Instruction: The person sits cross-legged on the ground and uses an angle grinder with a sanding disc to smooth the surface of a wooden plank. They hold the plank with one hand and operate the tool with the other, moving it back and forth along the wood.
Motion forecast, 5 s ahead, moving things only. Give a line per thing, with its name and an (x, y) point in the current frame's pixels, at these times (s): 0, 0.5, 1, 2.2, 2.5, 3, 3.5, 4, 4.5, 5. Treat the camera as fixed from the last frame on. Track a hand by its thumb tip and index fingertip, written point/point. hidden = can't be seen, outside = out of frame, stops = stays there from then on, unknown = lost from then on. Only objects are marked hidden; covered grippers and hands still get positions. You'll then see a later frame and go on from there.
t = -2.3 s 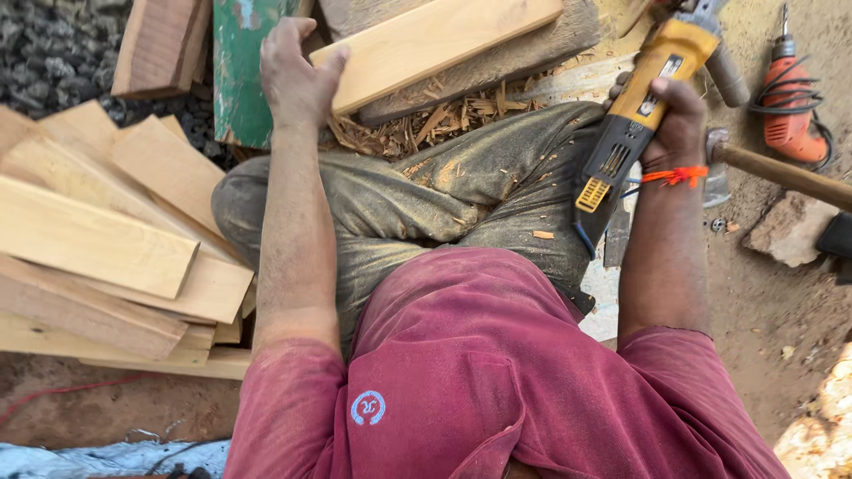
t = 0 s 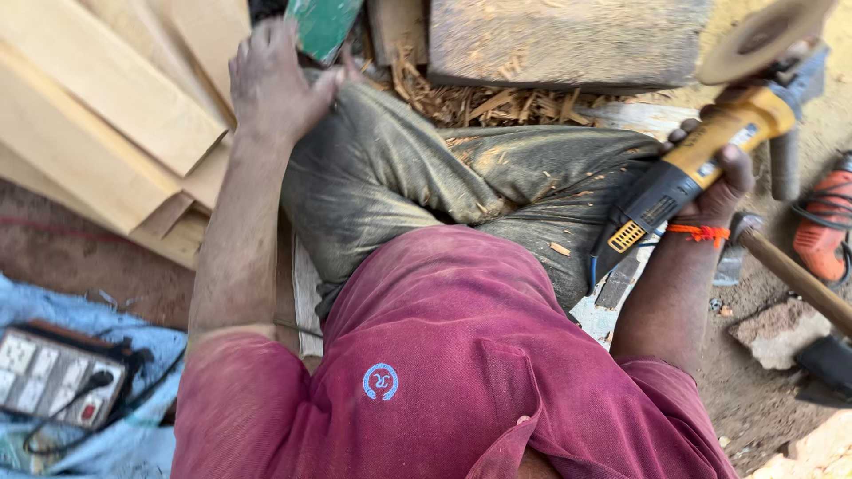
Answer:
yellow angle grinder: (706, 149) (732, 134) (715, 153) (718, 179) (672, 153) (583, 123) (580, 120) (550, 112) stops
thick wooden plank with dark grain: hidden hidden outside (523, 48) stops
right hand: (728, 149)/(707, 115) (739, 144)/(715, 105) (734, 158)/(707, 119) (730, 169)/(718, 138) (658, 152)/(673, 113) (563, 142)/(596, 87) (561, 144)/(595, 84) (539, 135)/(564, 78) (537, 132)/(570, 74) (529, 131)/(558, 80)

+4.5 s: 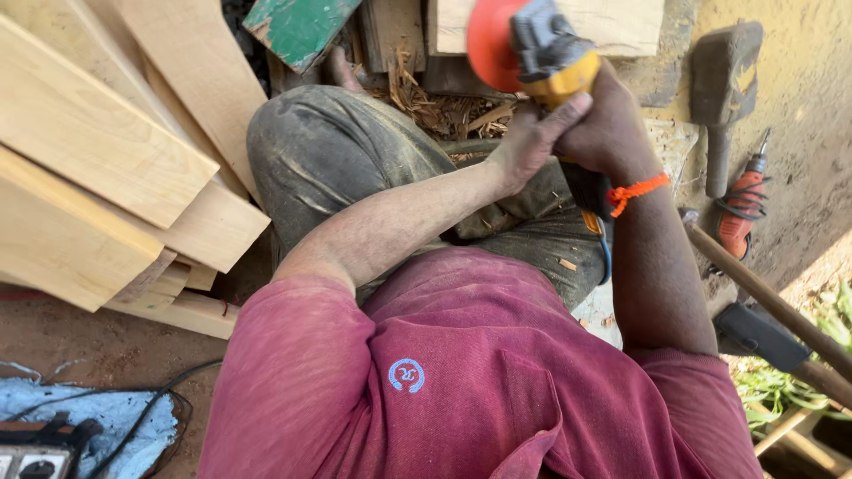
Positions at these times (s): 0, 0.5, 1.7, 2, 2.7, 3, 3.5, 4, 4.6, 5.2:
yellow angle grinder: (564, 100) (561, 100) (556, 90) (592, 95) (563, 68) (583, 76) (554, 53) (576, 100) (575, 91) (613, 104)
left hand: (584, 103)/(584, 81) (574, 106)/(576, 83) (576, 97)/(576, 82) (611, 97)/(600, 84) (578, 72)/(576, 61) (598, 79)/(594, 64) (571, 59)/(575, 46) (594, 105)/(596, 89) (597, 87)/(592, 61) (626, 79)/(622, 75)
right hand: (540, 120)/(577, 63) (535, 120)/(567, 68) (539, 112)/(571, 59) (563, 119)/(600, 62) (544, 101)/(573, 39) (554, 102)/(583, 41) (534, 87)/(560, 24) (548, 134)/(581, 68) (546, 108)/(568, 62) (586, 130)/(609, 76)

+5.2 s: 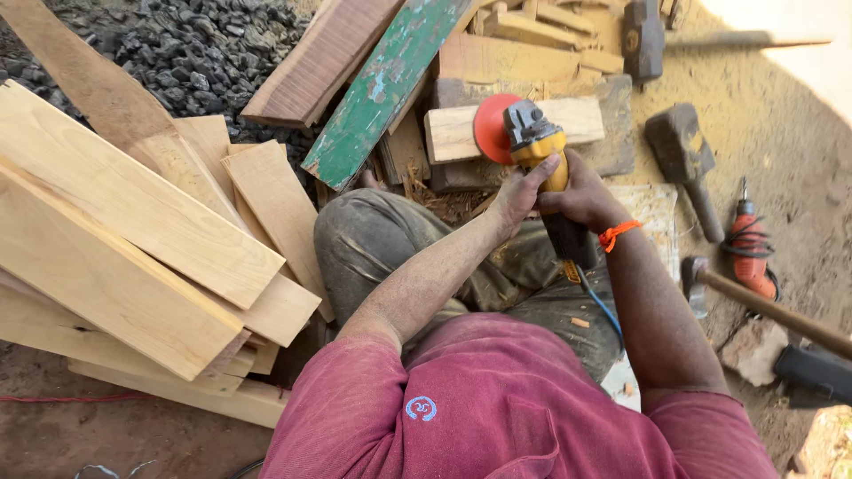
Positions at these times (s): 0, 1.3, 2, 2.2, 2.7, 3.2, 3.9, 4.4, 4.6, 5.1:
yellow angle grinder: (550, 177) (583, 184) (571, 195) (543, 194) (539, 189) (553, 187) (550, 174) (557, 172) (542, 172) (572, 178)
left hand: (551, 157)/(556, 156) (593, 183)/(591, 183) (580, 194)/(580, 187) (551, 197)/(552, 187) (550, 194)/(552, 184) (560, 188)/(559, 181) (551, 172)/(553, 168) (559, 168)/(563, 166) (541, 170)/(546, 163) (576, 171)/(575, 172)
right hand: (531, 200)/(540, 158) (570, 214)/(583, 179) (559, 224)/(573, 183) (536, 224)/(547, 180) (533, 224)/(544, 178) (539, 219)/(549, 174) (530, 201)/(538, 155) (541, 199)/(547, 155) (529, 200)/(540, 158) (559, 204)/(569, 164)

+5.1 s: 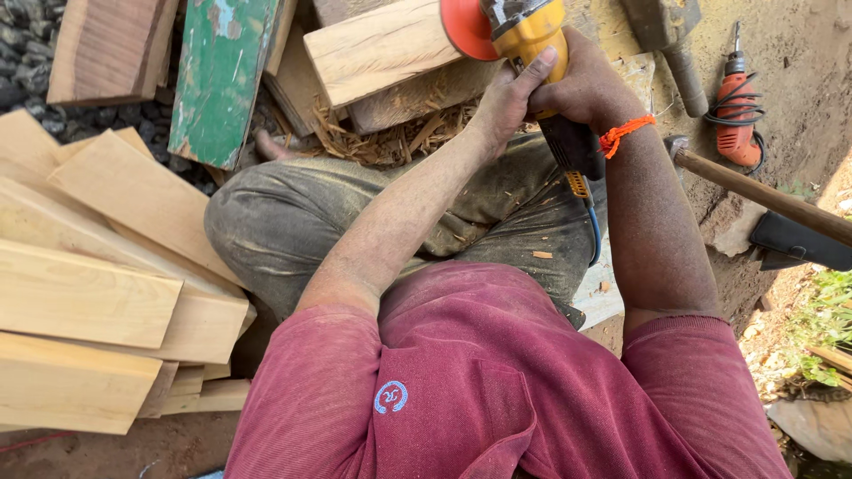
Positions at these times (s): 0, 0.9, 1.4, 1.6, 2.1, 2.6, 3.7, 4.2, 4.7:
yellow angle grinder: (543, 60) (591, 74) (521, 68) (570, 48) (614, 36) (612, 61) (448, 100) (552, 80) (533, 88)
left hand: (545, 52)/(548, 47) (601, 72)/(598, 64) (525, 69)/(526, 62) (574, 37)/(575, 41) (621, 5)/(617, 35) (627, 55)/(619, 60) (450, 104)/(458, 86) (555, 77)/(557, 68) (535, 86)/(541, 74)
right hand: (528, 101)/(537, 39) (570, 112)/(594, 58) (515, 109)/(528, 46) (554, 85)/(565, 26) (594, 60)/(597, 22) (596, 103)/(608, 56) (447, 144)/(454, 80) (536, 121)/(558, 65) (519, 127)/(540, 66)

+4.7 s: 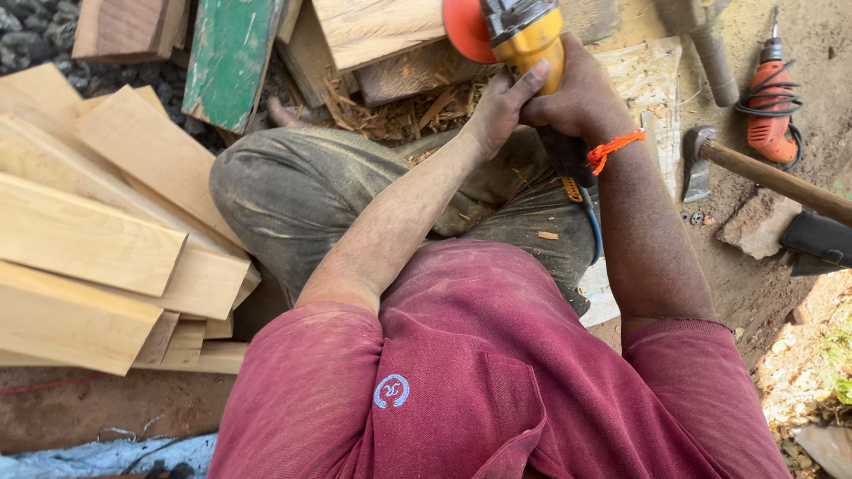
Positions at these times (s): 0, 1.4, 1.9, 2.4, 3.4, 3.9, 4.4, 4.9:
yellow angle grinder: (538, 69) (529, 18) (600, 26) (612, 42) (413, 71) (523, 73) (584, 66) (616, 67)
left hand: (537, 65)/(548, 55) outside/(546, 16) outside/(604, 25) (623, 20)/(623, 48) (409, 75)/(426, 60) (523, 72)/(533, 63) (592, 61)/(596, 61) (634, 56)/(628, 62)
right hand: (522, 109)/(545, 46) (515, 57)/(531, 14) (580, 52)/(589, 29) (597, 71)/(614, 28) (412, 119)/(421, 48) (511, 116)/(527, 56) (566, 106)/(589, 54) (592, 91)/(606, 47)

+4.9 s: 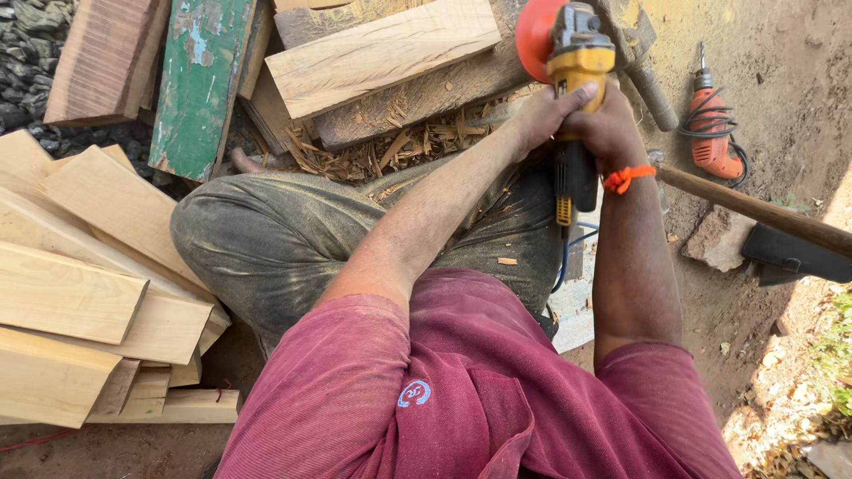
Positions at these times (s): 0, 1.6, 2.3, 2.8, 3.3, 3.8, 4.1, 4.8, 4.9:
yellow angle grinder: (579, 93) (626, 137) (595, 115) (584, 113) (585, 117) (610, 119) (610, 118) (535, 101) (530, 93)
thick wooden plank with dark grain: (383, 51) (366, 58) (392, 29) (388, 46) (395, 44) (532, 79) (558, 82) (392, 30) (386, 29)
left hand: (594, 82)/(592, 88) (294, 88)/(239, 80) (294, 51)/(259, 27) (305, 75)/(267, 45) (346, 76)/(303, 47) (540, 135)/(524, 71) (561, 129)/(550, 64) (313, 87)/(295, 44) (313, 88)/(295, 50)
right hand: (559, 115)/(567, 76) (639, 130)/(609, 92) (604, 113)/(575, 83) (597, 112)/(568, 82) (599, 113)/(568, 83) (631, 112)/(598, 80) (629, 111)/(598, 82) (519, 120)/(527, 69) (511, 113)/(521, 60)

